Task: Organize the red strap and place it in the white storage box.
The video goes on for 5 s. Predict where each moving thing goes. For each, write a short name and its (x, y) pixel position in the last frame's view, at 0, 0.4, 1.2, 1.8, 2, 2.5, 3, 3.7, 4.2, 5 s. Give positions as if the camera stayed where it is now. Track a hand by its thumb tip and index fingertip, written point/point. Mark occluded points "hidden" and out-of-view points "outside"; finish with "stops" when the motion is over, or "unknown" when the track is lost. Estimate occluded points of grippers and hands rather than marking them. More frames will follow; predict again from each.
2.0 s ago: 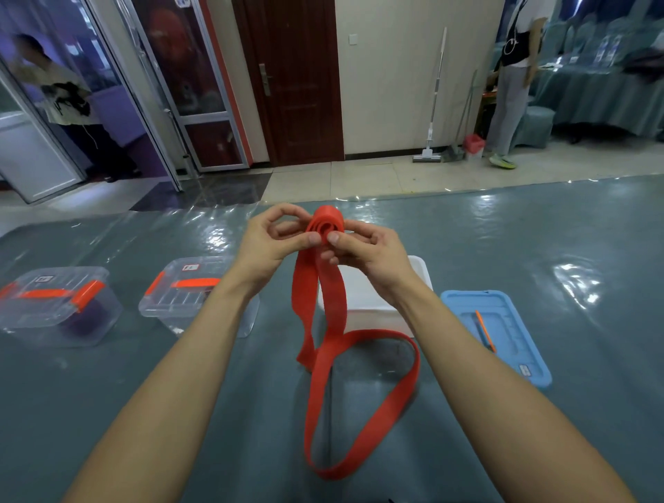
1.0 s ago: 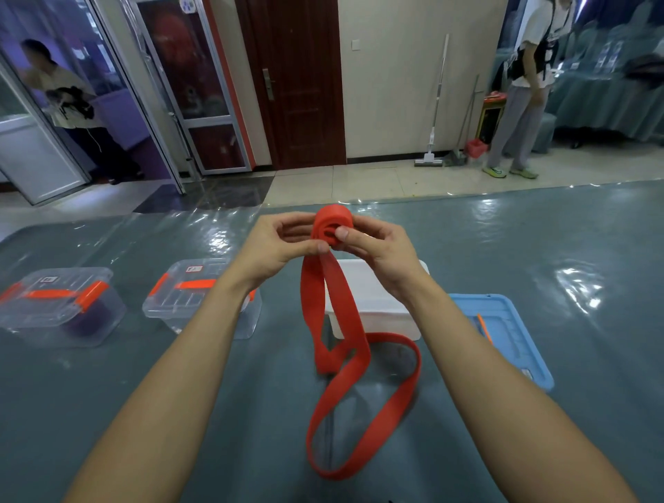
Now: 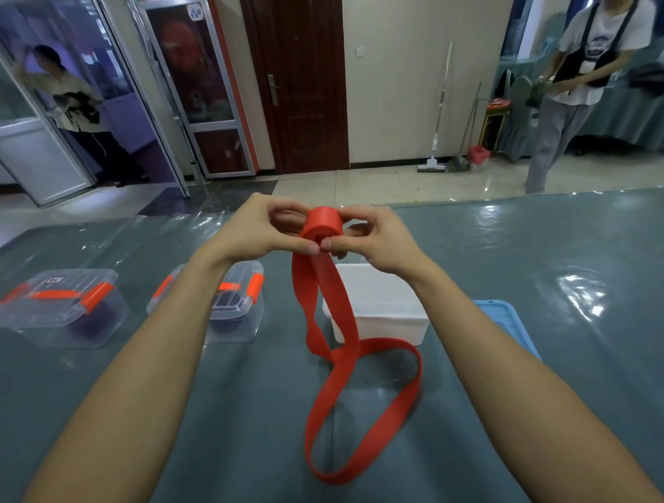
red strap: (328, 278) (322, 262) (328, 297) (340, 278) (347, 257) (353, 231) (346, 245) (350, 252) (352, 237) (345, 276)
left hand: (313, 253)/(317, 219) (318, 224)/(318, 196) (341, 281)/(341, 253) (345, 298)/(341, 268) (338, 271)/(342, 244) (344, 239)/(340, 217) (341, 264)/(331, 240) (345, 271)/(337, 246) (338, 253)/(340, 229) (347, 289)/(346, 265)
right hand: (324, 245)/(328, 219) (327, 220)/(325, 205) (361, 262)/(358, 251) (345, 297)/(345, 272) (354, 274)/(354, 254) (360, 240)/(354, 227) (356, 254)/(346, 244) (353, 270)/(351, 258) (361, 247)/(362, 231) (350, 284)/(351, 253)

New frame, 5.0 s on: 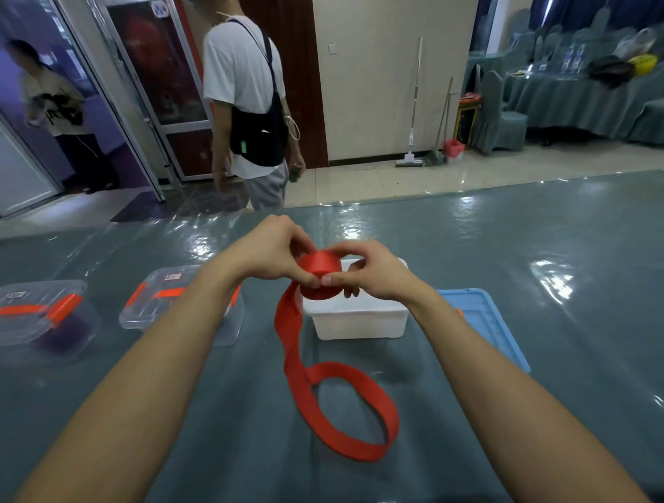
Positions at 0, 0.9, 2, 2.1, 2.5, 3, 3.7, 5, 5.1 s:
red strap: (320, 272) (333, 242) (316, 274) (319, 273) (330, 233) (307, 295) (318, 267) (323, 275) (323, 276)
left hand: (321, 285)/(320, 261) (328, 251)/(323, 233) (313, 286)/(310, 264) (319, 282)/(316, 259) (313, 247)/(313, 219) (309, 303)/(304, 284) (305, 278)/(303, 257) (317, 285)/(306, 264) (318, 294)/(309, 268)
right hand: (325, 279)/(325, 249) (349, 252)/(338, 248) (325, 287)/(329, 249) (324, 289)/(326, 261) (338, 245)/(338, 232) (317, 304)/(320, 258) (333, 268)/(329, 261) (329, 286)/(332, 263) (327, 288)/(331, 267)

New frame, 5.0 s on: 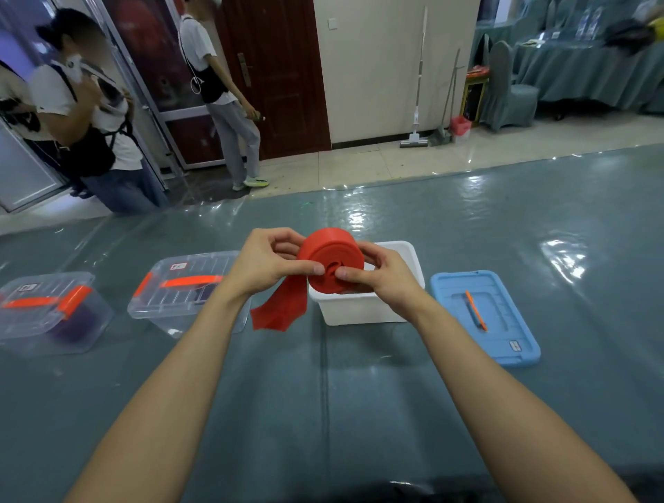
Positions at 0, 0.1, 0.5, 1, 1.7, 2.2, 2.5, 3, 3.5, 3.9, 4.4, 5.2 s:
red strap: (329, 261) (330, 262) (322, 293) (338, 291) (349, 299) (320, 307) (325, 303) (311, 312) (330, 271) (327, 309) (350, 283) (381, 267)
left hand: (324, 272)/(312, 250) (325, 280)/(314, 255) (324, 298)/(308, 281) (296, 355)/(306, 334) (254, 320)/(240, 321) (296, 308)/(293, 287) (316, 316)/(313, 297) (300, 321)/(304, 299) (309, 295)/(311, 275) (314, 313)/(317, 295) (335, 271)/(326, 251) (367, 261)/(364, 244)
right hand: (335, 272)/(338, 249) (334, 274)/(337, 252) (323, 321)/(326, 248) (343, 309)/(350, 258) (353, 322)/(362, 270) (324, 331)/(320, 278) (333, 321)/(323, 275) (315, 334)/(318, 300) (333, 281)/(336, 271) (336, 321)/(344, 279) (358, 295)/(359, 274) (387, 271)/(384, 274)

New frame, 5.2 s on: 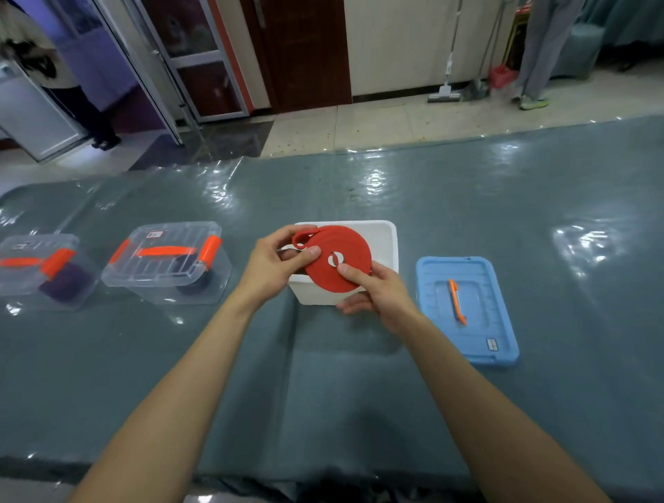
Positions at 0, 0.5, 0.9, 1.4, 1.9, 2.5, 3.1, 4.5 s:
red strap: (336, 258) (335, 232) (339, 245) (340, 265) (343, 269) (347, 264) (347, 264) hidden
blue lid with orange handle: (466, 307) (466, 307) (466, 307) (466, 307) (466, 307) (466, 307) (470, 302) (340, 255)
left hand: (319, 251)/(318, 232) (322, 211)/(328, 200) (332, 233)/(327, 230) (339, 264)/(333, 258) (337, 269)/(332, 262) (353, 270)/(347, 269) (366, 282)/(359, 281) (289, 264)/(284, 260)
right hand: (339, 264)/(344, 264) (344, 221)/(351, 223) (326, 268)/(353, 231) (324, 274)/(353, 261) (329, 285)/(362, 261) (367, 241)/(373, 240) (473, 293)/(476, 302) (353, 254)/(399, 233)

